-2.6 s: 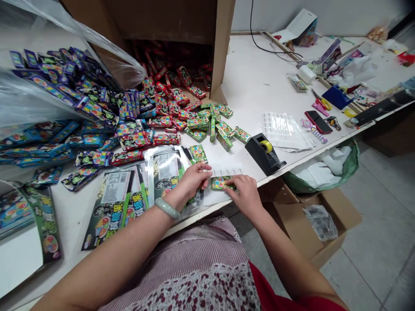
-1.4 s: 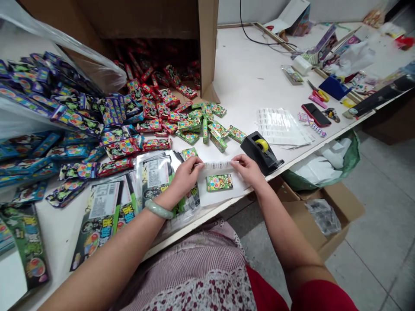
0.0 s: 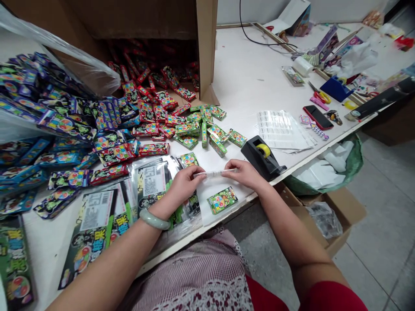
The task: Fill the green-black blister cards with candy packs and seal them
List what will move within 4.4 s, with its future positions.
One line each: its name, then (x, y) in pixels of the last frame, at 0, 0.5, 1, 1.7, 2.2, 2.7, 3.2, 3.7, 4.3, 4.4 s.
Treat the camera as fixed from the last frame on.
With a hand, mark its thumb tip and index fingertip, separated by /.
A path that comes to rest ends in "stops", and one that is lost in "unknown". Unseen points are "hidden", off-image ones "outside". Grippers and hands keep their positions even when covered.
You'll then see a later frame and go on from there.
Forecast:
green-black blister card: (89, 232) (89, 232) (89, 232) (89, 232) (89, 232) (89, 232) (89, 232) (99, 234) (32, 274) (29, 271)
left hand: (205, 176)/(205, 177) (206, 177)/(205, 179) (206, 177)/(205, 181) (204, 177)/(201, 181) (204, 177)/(201, 183) (205, 179)/(202, 180) (204, 179)/(203, 176) (91, 245)/(67, 238) (1, 282)/(8, 266) (2, 284)/(8, 263)
right hand: (223, 176)/(225, 173) (221, 176)/(222, 175) (219, 176)/(223, 178) (216, 177)/(219, 178) (216, 178)/(221, 179) (217, 178)/(222, 179) (226, 179)/(222, 169) (165, 195)/(163, 190) (28, 247)/(46, 236) (9, 259)/(34, 248)

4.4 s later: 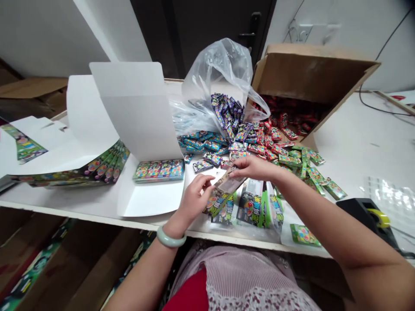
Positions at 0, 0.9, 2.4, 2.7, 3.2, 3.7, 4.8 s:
green-black blister card: (222, 188) (232, 183) (243, 179) (237, 179) (234, 180) (228, 197) (245, 224)
left hand: (214, 187)/(216, 179) (226, 187)/(225, 181) (222, 186)/(226, 177) (223, 181)/(222, 176) (227, 193)/(225, 188) (223, 183)/(222, 177) (231, 193)/(234, 191)
right hand: (228, 178)/(228, 179) (235, 187)/(237, 182) (247, 172)/(241, 173) (243, 189)/(244, 171) (239, 183)/(244, 188) (234, 197)/(245, 199) (263, 196)/(259, 197)

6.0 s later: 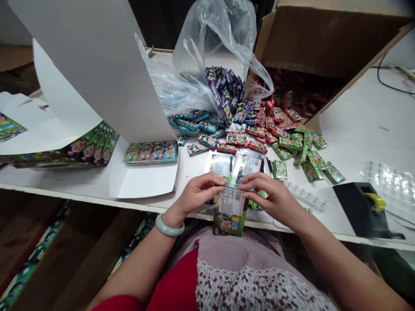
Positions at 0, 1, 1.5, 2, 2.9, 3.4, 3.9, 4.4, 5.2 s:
green-black blister card: (230, 211) (249, 217) (245, 207) (247, 208) (244, 208) (246, 209) (218, 180) (219, 178) (221, 174)
green candy pack: (312, 171) (312, 171) (312, 171) (312, 171) (312, 171) (312, 171) (312, 167) (278, 168) (240, 184)
left hand: (223, 191)/(224, 188) (241, 185)/(240, 183) (237, 175)/(234, 174) (238, 175)/(235, 173) (247, 183)/(241, 180) (248, 182)/(246, 173) (204, 157)/(199, 150) unknown
right hand: (246, 194)/(243, 192) (260, 186)/(256, 185) (336, 195)/(333, 193) (337, 194)/(334, 196) (247, 175)/(249, 179) (244, 176)/(246, 178) (317, 168)/(323, 163) (286, 174)/(284, 168) (241, 195)/(236, 166)

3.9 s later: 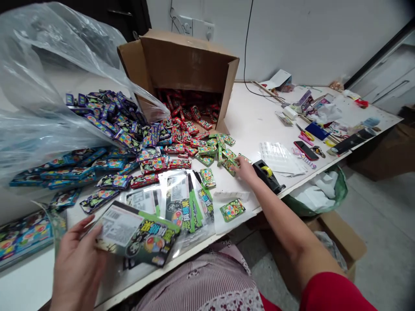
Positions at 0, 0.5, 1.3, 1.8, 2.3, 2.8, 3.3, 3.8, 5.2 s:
green-black blister card: (137, 233) (134, 232) (129, 230) (151, 234) (161, 222) (151, 229) (145, 230) (153, 229) (131, 223)
green candy pack: (230, 167) (198, 185) (162, 225) (146, 228) (191, 193) (184, 215) (176, 214) hidden hidden
red candy pack: (179, 163) (179, 163) (179, 163) (179, 163) (179, 163) (179, 163) (179, 163) (179, 163) (183, 175)
right hand: (231, 167)/(234, 161) (202, 191)/(201, 184) (161, 241)/(139, 214) (169, 250)/(147, 222) (191, 208)/(186, 181) (190, 227)/(167, 207) (168, 229)/(159, 203) (171, 207)/(165, 193) (183, 186)/(178, 175)

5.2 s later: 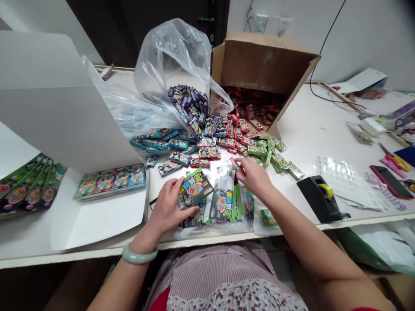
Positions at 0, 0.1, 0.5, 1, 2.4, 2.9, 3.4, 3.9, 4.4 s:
green-black blister card: (193, 189) (194, 190) (198, 195) (203, 198) (174, 200) (189, 197) (197, 199) (200, 202) (202, 207)
red candy pack: (236, 164) (234, 167) (226, 175) (226, 193) hidden hidden hidden hidden hidden
purple candy pack: (180, 158) (180, 158) (180, 158) (180, 158) (177, 158) (224, 181) (221, 192) (221, 193) (223, 202)
left hand: (196, 204)/(187, 177) (195, 205)/(187, 178) (197, 211)/(191, 181) (200, 216)/(198, 182) (180, 223)/(163, 189) (191, 215)/(181, 186) (196, 219)/(190, 186) (200, 224)/(194, 187) (199, 229)/(195, 191)
right hand: (234, 174)/(231, 163) (230, 182)/(228, 171) (230, 189)/(222, 166) (231, 206)/(216, 185) (181, 161)/(184, 158) (220, 177)/(221, 163) (227, 205)/(216, 179) (227, 209)/(213, 185) (229, 216)/(218, 191)

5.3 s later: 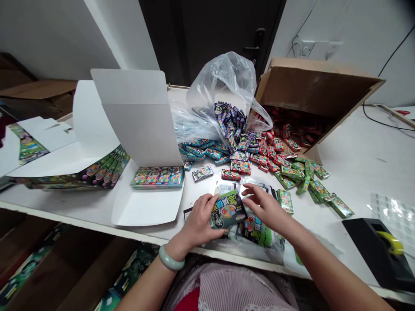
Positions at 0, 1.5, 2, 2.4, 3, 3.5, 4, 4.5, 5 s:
green-black blister card: (227, 210) (208, 207) (214, 200) (226, 205) (235, 214) (236, 219) (238, 221) (246, 230) (244, 248)
blue candy pack: hidden (195, 152) (256, 181) (259, 203) (262, 214) (263, 218) (263, 220) (256, 198) (240, 212)
left hand: (224, 229)/(221, 194) (211, 231)/(201, 192) (216, 219)/(207, 189) (227, 223)/(221, 192) (231, 232)/(231, 198) (231, 240)/(233, 201) (232, 242)/(233, 203) (240, 217)/(236, 200) (236, 234)/(229, 206)
right hand: (242, 199)/(239, 189) (197, 156)/(196, 151) (253, 188)/(252, 182) (258, 213)/(261, 188) (268, 224)/(253, 202) (270, 229)/(256, 217) (262, 239)/(248, 206) (261, 212)/(254, 197) (253, 225)/(245, 217)

